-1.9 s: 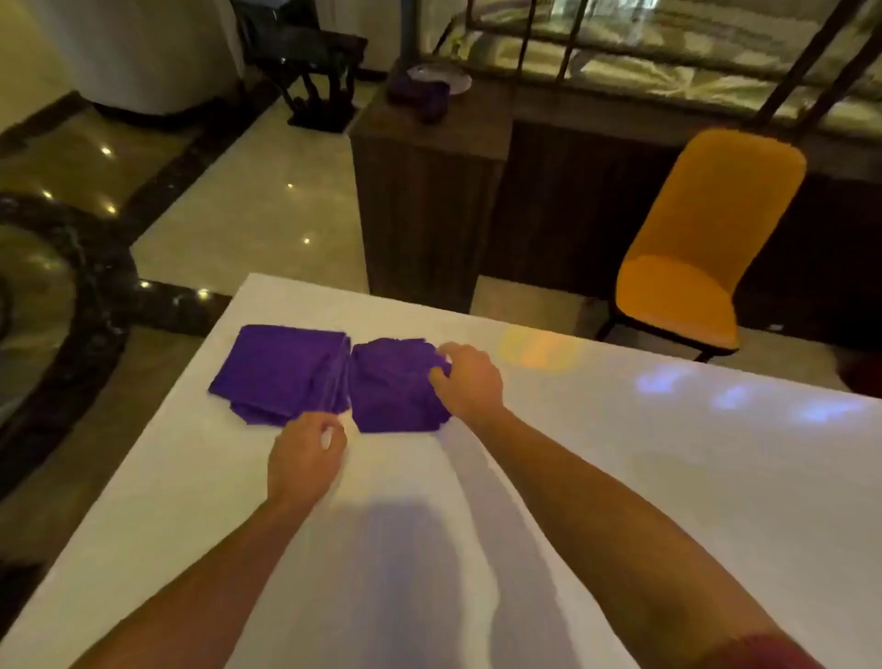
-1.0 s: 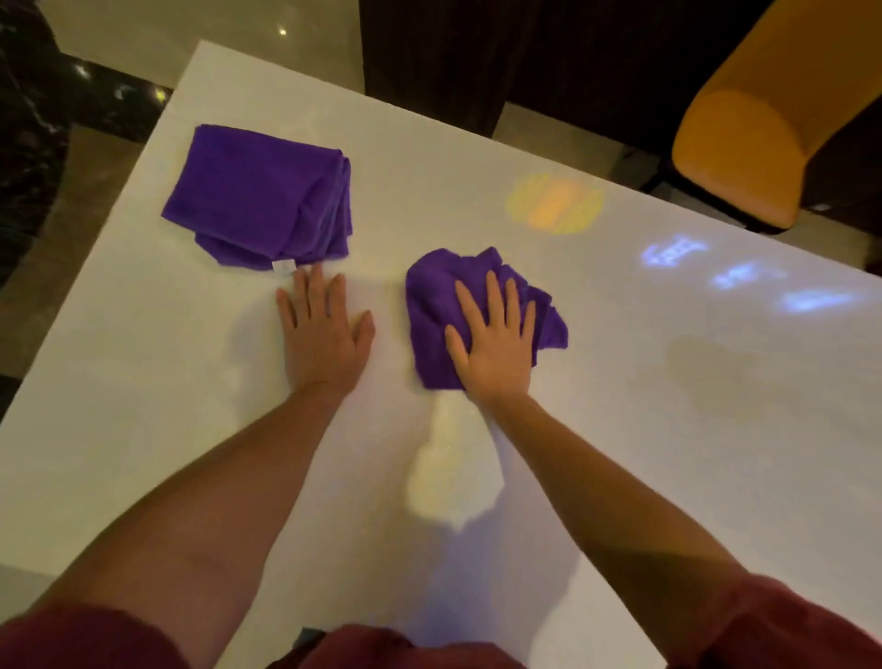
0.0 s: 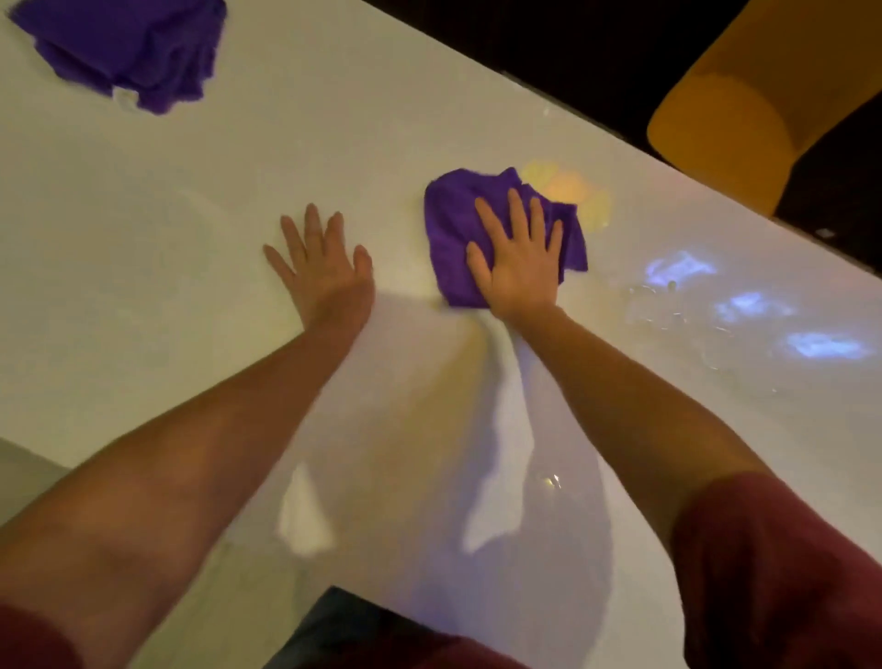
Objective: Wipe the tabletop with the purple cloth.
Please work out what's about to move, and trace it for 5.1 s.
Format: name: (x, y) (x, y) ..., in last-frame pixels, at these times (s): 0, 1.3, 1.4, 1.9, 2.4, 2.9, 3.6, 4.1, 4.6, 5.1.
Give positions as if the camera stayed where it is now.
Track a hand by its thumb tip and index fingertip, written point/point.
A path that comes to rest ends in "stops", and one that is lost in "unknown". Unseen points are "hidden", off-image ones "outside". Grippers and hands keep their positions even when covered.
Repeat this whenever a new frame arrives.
purple cloth: (499, 237) (625, 306) (629, 260) (678, 321) (694, 421) (781, 480) (825, 486) outside outside outside
left hand: (356, 250)/(332, 216) (537, 289)/(518, 258) (538, 284)/(514, 253) (545, 290)/(519, 256) (559, 304)/(548, 266) (668, 367)/(646, 325) (719, 398)/(687, 355) (752, 406)/(730, 364) (844, 427)/(811, 393) outside
right hand: (475, 241)/(490, 204) (598, 315)/(614, 277) (608, 262)/(625, 228) (651, 324)/(668, 289) (668, 426)/(684, 387) (758, 494)/(766, 449) (801, 498)/(808, 454) (868, 494)/(878, 453) outside outside

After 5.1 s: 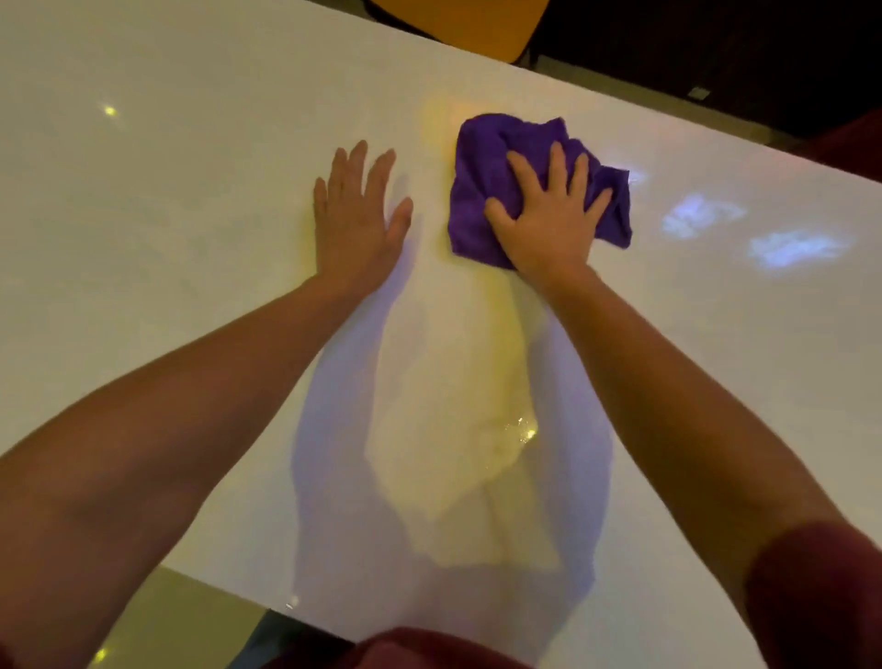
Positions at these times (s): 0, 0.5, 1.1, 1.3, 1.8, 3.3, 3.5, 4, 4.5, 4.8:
purple cloth: (531, 190) (542, 348) (522, 402) (538, 295) (497, 430) (210, 380) (419, 364) (232, 392) (184, 453) (152, 263)
left hand: (402, 200)/(383, 153) (420, 225)/(399, 186) (423, 224)/(400, 185) (423, 224)/(401, 186) (423, 227)/(403, 187) outside outside outside outside outside
right hand: (492, 201)/(516, 158) (503, 364)/(519, 313) (485, 418)/(508, 364) (508, 315)/(524, 264) (459, 446)/(483, 391) (185, 405)/(199, 350) (385, 390)/(425, 340) (197, 419)/(209, 365) (143, 486)/(158, 423) (115, 289)/(132, 240)

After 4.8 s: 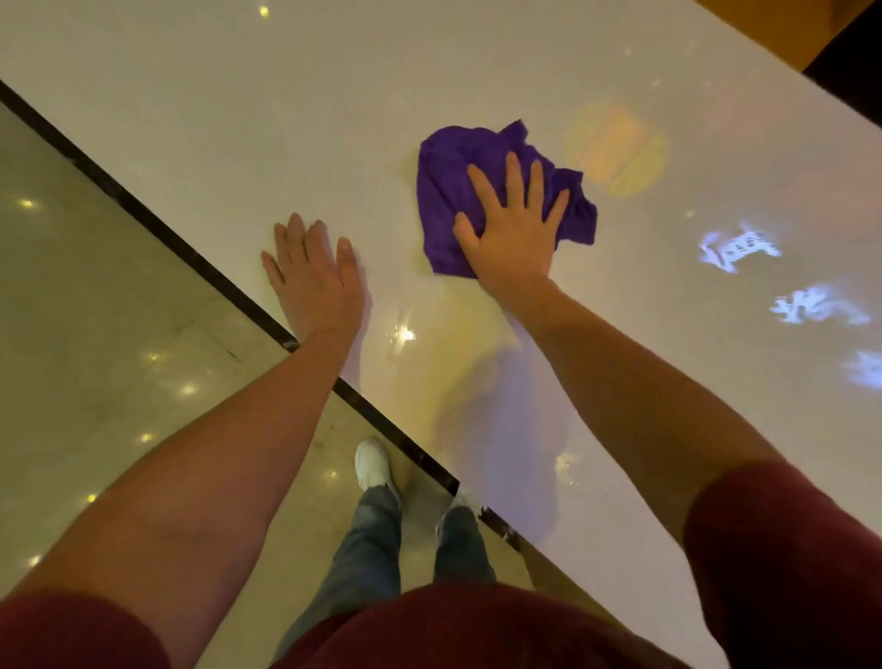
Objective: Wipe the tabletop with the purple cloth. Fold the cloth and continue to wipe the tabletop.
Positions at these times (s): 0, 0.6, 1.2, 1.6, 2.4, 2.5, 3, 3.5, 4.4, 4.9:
purple cloth: (498, 199) (398, 165) (345, 159) (295, 68) (208, 11) (210, 74) outside outside outside outside
left hand: (338, 242)/(312, 226) (338, 242)/(314, 226) (212, 148)/(187, 126) (210, 149)/(187, 126) (186, 136)/(182, 113) (111, 81)/(110, 57) outside (48, 2)/outside outside outside
right hand: (464, 212)/(482, 172) (374, 185)/(398, 142) (323, 183)/(344, 141) (283, 116)/(303, 79) (210, 64)/(225, 24) (205, 125)/(225, 85) outside outside outside outside

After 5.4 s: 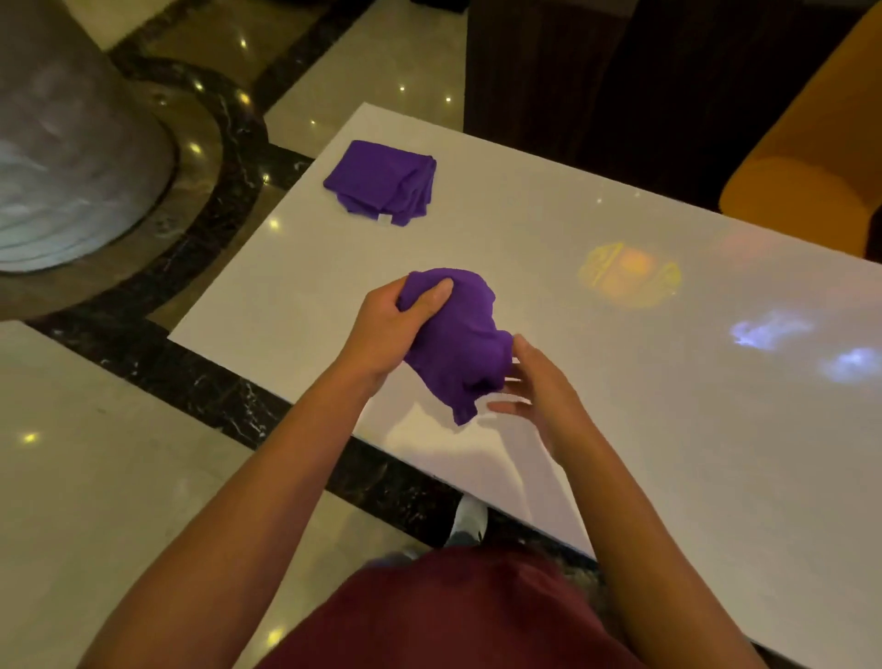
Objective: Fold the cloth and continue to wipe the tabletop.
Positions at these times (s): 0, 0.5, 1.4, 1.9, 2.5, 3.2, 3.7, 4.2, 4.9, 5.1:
purple cloth: (455, 338) (472, 243) (495, 214) (515, 213) stops
purple cloth with white tag: (382, 181) (382, 181) (382, 181) (382, 181) (382, 181) (379, 210) (491, 299) (570, 330) (486, 361) (576, 350)
left hand: (448, 283)/(452, 288) (446, 194)/(454, 206) (490, 173)/(492, 173) (512, 188)/(513, 158) (508, 198)/(506, 175) (365, 180)/(356, 182) (478, 276)/(477, 265) (511, 336)/(497, 326) (391, 376)/(371, 358) (397, 375)/(375, 360)
right hand: (512, 338)/(495, 352) (515, 267)/(485, 283) (508, 192)/(516, 195) (529, 193)/(555, 182) (531, 201)/(552, 197) (397, 196)/(414, 196) (536, 250)/(547, 242) (548, 304)/(562, 285) (452, 357)/(460, 321) (542, 344)/(558, 312)

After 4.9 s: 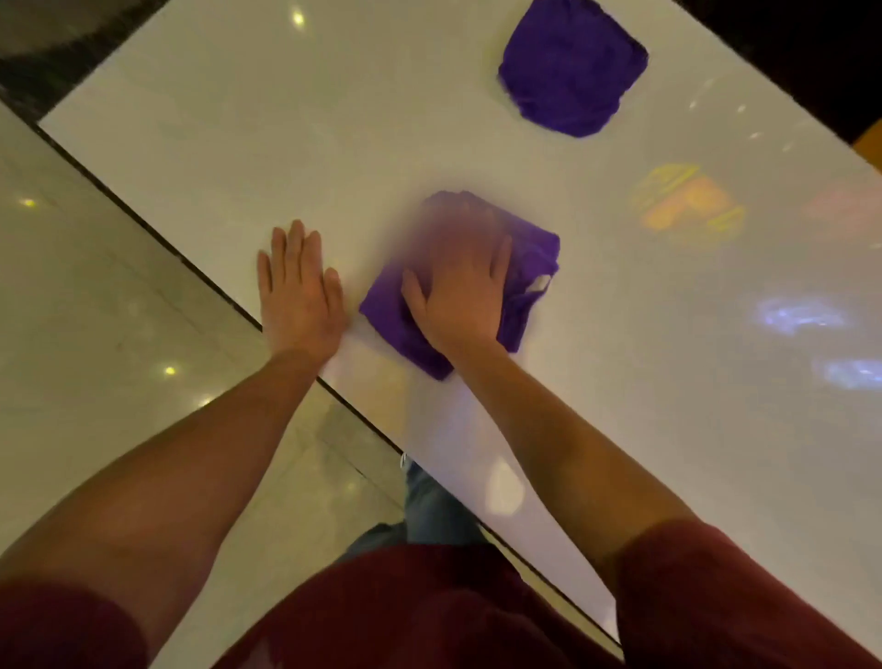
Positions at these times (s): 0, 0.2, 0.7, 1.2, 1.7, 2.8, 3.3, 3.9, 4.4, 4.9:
purple cloth with white tag: (464, 283) (586, 301) (564, 454) (513, 450) (642, 260) (643, 490) (587, 437) (685, 237) (740, 392) (816, 444)
left hand: (327, 270)/(310, 237) (335, 271)/(314, 241) (329, 264)/(303, 241) (363, 337)/(342, 316) (493, 390)/(449, 361) (479, 390)/(446, 363) (466, 397)/(442, 365) (641, 365)/(591, 344) (645, 365)/(588, 342) (651, 367)/(594, 344)
right hand: (413, 268)/(441, 220) (541, 285)/(580, 246) (509, 464)/(517, 403) (471, 474)/(476, 412) (619, 265)/(648, 224) (608, 491)/(629, 441) (582, 474)/(589, 418) (700, 255)/(705, 208) (748, 407)/(762, 360) (836, 460)/(855, 416)

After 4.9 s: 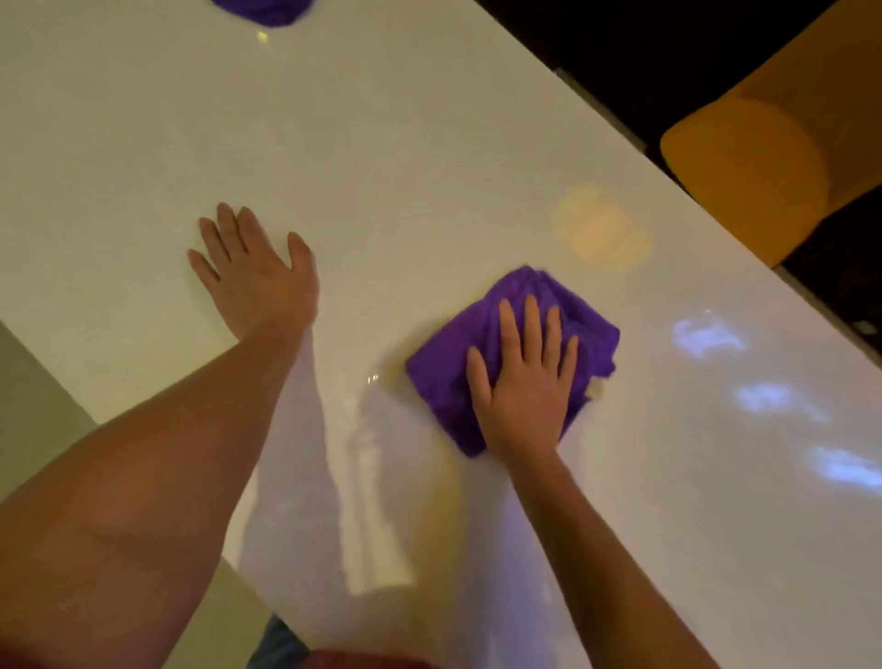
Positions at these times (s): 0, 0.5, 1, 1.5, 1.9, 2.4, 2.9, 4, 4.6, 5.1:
purple cloth with white tag: (514, 359) (575, 232) (634, 278) (666, 555) (735, 320) (766, 552) (856, 646) outside outside outside
left hand: (288, 238)/(236, 214) (385, 324)/(379, 289) (489, 279)/(460, 241) (492, 285)/(459, 244) (492, 284)/(461, 242) (705, 406)/(687, 360) (701, 419)/(682, 372) (856, 544)/(839, 490) (869, 550)/(853, 495) outside/(858, 497)
right hand: (479, 349)/(514, 311) (541, 218)/(576, 189) (602, 263)/(634, 236) (638, 536)/(676, 509) (716, 303)/(747, 281) (738, 532)/(770, 499) (828, 624)/(866, 596) outside outside outside

